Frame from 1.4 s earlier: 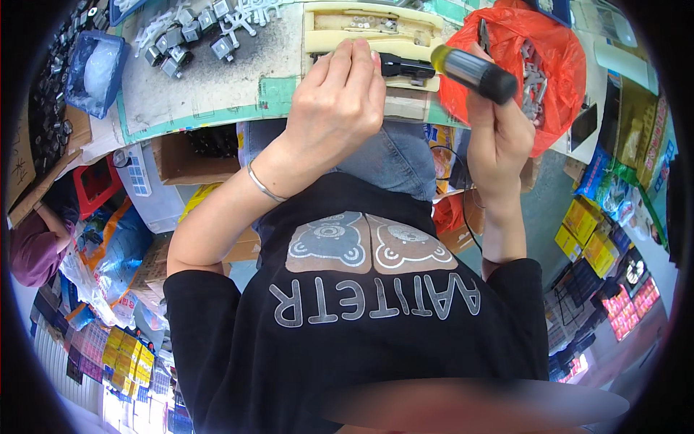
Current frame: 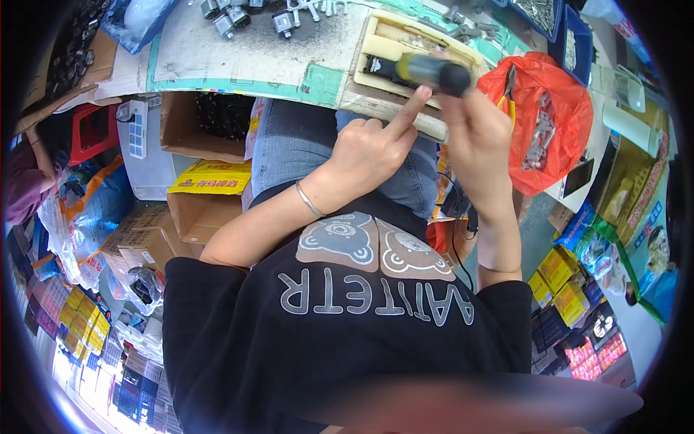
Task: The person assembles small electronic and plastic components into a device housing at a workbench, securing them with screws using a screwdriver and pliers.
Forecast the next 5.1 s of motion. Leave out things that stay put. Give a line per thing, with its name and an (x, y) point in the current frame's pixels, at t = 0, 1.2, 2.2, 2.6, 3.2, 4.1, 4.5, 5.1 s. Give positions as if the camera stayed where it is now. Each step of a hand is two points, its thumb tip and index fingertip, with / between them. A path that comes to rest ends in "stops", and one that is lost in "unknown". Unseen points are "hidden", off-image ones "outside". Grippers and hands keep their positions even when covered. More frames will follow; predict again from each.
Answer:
small mallet with black handle: (439, 78) (573, 141) stops
yellow-handled pliers: (509, 95) (509, 95) (456, 94) (469, 125) (500, 97) stops
assembled black housing: (397, 72) (435, 87) (431, 52) (342, 127) hidden hidden hidden hidden
black housing base half: hidden hidden hidden hidden hidden outside (405, 79) (397, 76)
left hand: (397, 137)/(393, 135) (402, 97)/(417, 65) (426, 63)/(436, 38) (354, 150)/(367, 139) (231, 120)/(232, 101) (312, 85)/(311, 67) (302, 34)/(288, 10) (350, 65)/(352, 41)
right hand: (432, 98)/(433, 65) (516, 119)/(522, 116) (439, 128)/(447, 134) (449, 142)/(460, 149) outside outside (413, 79)/(423, 75) (429, 82)/(432, 81)

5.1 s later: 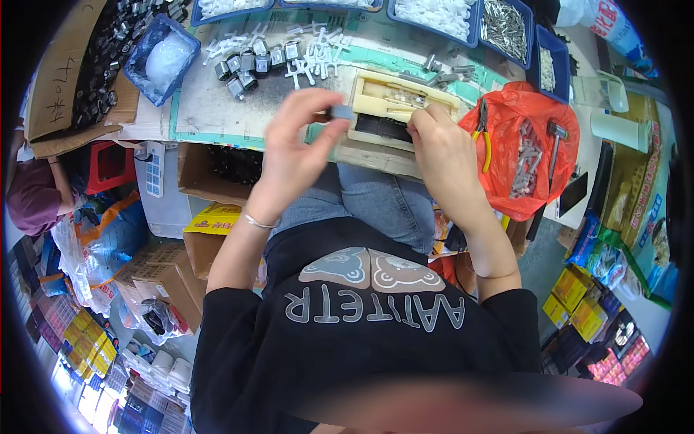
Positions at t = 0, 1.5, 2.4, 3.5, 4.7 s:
black housing base half: (386, 128) (404, 131) stops
small silver motor: (339, 112) (370, 124) stops
white plastic gear: hidden hidden (444, 73) (388, 144) hidden
left hand: (344, 124)/(344, 102) outside (422, 64)/(441, 68) (370, 163)/(387, 154) (392, 145)/(381, 136)
right hand: (415, 130)/(418, 128) (508, 27)/(508, 21) (456, 85)/(476, 96) (398, 151)/(404, 142) (506, 41)/(512, 33)

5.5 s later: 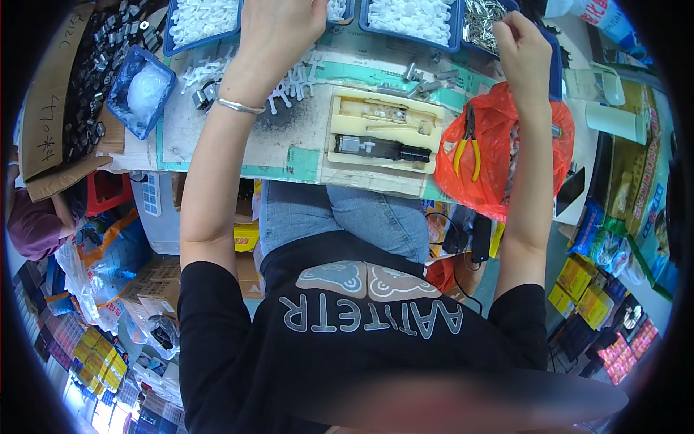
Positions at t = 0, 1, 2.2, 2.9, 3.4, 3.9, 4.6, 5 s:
white plastic gear: hidden (402, 109) (368, 148) stops
left hand: outside (385, 103)/(387, 102) (370, 192)/(376, 165) (347, 168)/(346, 143) (281, 82)/(274, 63) (222, 8)/(216, 6) (380, 101)/(385, 81) (381, 113)/(385, 91)
right hand: (498, 25)/(501, 28) (408, 126)/(425, 126) (383, 160)/(381, 152) (448, 109)/(456, 86) (480, 30)/(486, 28) (488, 32)/(493, 31) (405, 110)/(431, 97) (406, 119)/(426, 116)

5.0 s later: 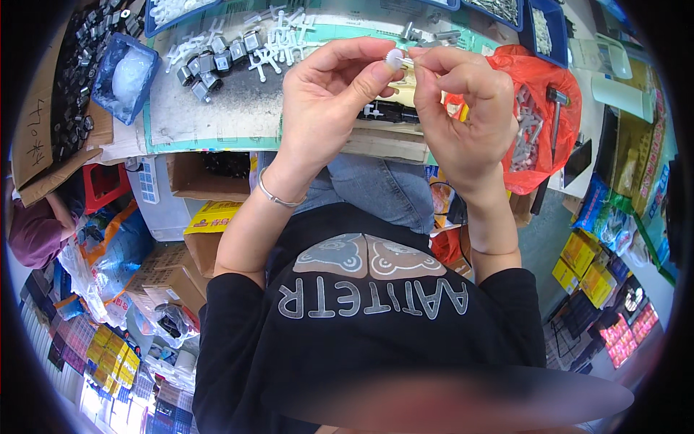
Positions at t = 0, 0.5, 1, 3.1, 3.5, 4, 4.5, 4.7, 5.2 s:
white plastic gear: (395, 59) (403, 71) (398, 94) (384, 111) stops
white plastic piston rod: hidden hidden hidden hidden hidden (272, 62) (286, 80) (281, 73) (182, 86)
gray plastic pump tube: hidden hidden hidden hidden (443, 40) (455, 44) (437, 45) (435, 39) (470, 54)
left hand: (385, 69)/(388, 47) (395, 87)/(395, 55) (388, 101)/(389, 46) (360, 148)/(372, 119) (279, 70)/(267, 48) (280, 67)/(268, 49) (276, 80)/(277, 69) (268, 81)/(268, 70) (177, 93)/(174, 81)
right hand: (413, 77)/(437, 71) (411, 85)/(428, 84) (412, 101)/(410, 86) (407, 118)/(402, 105) (455, 47)/(449, 31) (455, 52)/(455, 38) (443, 54)/(440, 41) (450, 52)/(450, 41) (482, 61)/(480, 50)

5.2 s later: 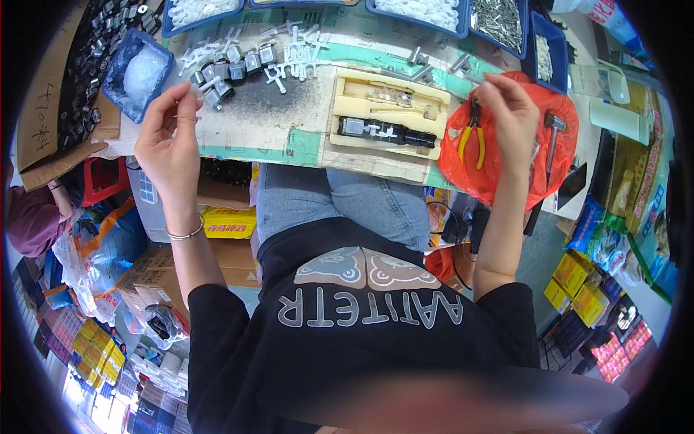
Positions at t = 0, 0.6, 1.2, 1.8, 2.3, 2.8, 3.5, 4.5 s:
white plastic piston rod: (196, 90) (296, 90) (314, 100) (329, 101) (302, 92) (179, 76) hidden (338, 84)
handful of gray plastic tubes: hidden (522, 134) (526, 134) (495, 78) (460, 67) stops
gray pump tube with white nozzle: hidden hidden hidden hidden hidden (457, 78) (439, 65) (403, 90)
left hand: (190, 97)/(188, 84) (277, 95)/(275, 86) (296, 105)/(297, 94) (311, 105)/(315, 98) (284, 101)/(285, 91) (173, 89)/(170, 80) (141, 75)/(141, 67) (303, 88)/(307, 70)
right hand: (484, 86)/(483, 75) (520, 133)/(527, 125) (524, 124)/(530, 119) (488, 74)/(489, 63) (479, 76)/(483, 61) (467, 74)/(459, 52) (454, 77)/(457, 61) (402, 125)/(409, 82)

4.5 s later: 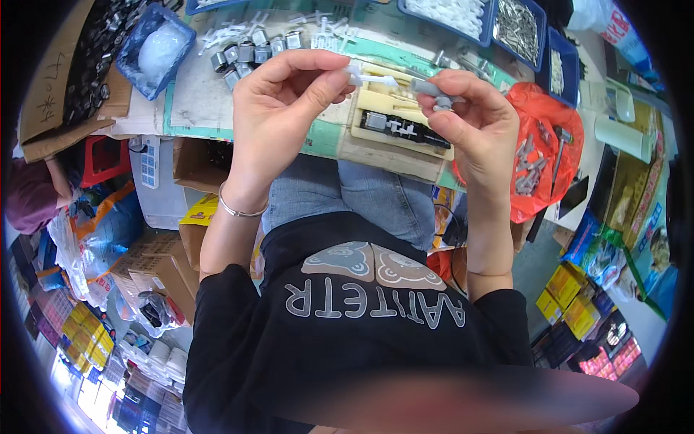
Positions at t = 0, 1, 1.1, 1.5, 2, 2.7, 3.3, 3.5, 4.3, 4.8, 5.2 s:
white plastic piston rod: (372, 79) (411, 129) hidden hidden hidden hidden (414, 129) (410, 129) (397, 127) stops
gray pump tube with white nozzle: (434, 92) (436, 137) (437, 138) (436, 140) (441, 144) (444, 144) (442, 139) stops
left hand: (337, 79)/(343, 62) (400, 129)/(409, 109) (405, 140)/(417, 125) (419, 148)/(424, 134) (415, 144)/(426, 133) (409, 141)/(434, 137) (395, 134)/(404, 123) (386, 141)/(398, 131) (391, 132)/(400, 108) outside unknown
right hand: (430, 125)/(440, 85) (417, 160)/(445, 109) (415, 158)/(447, 103) (441, 150)/(442, 130) (444, 153)/(441, 126) (425, 156)/(436, 124) (443, 164)/(456, 143) (438, 164)/(447, 143) (460, 147)/(479, 129) (463, 151)/(480, 143) (463, 150)/(479, 145)

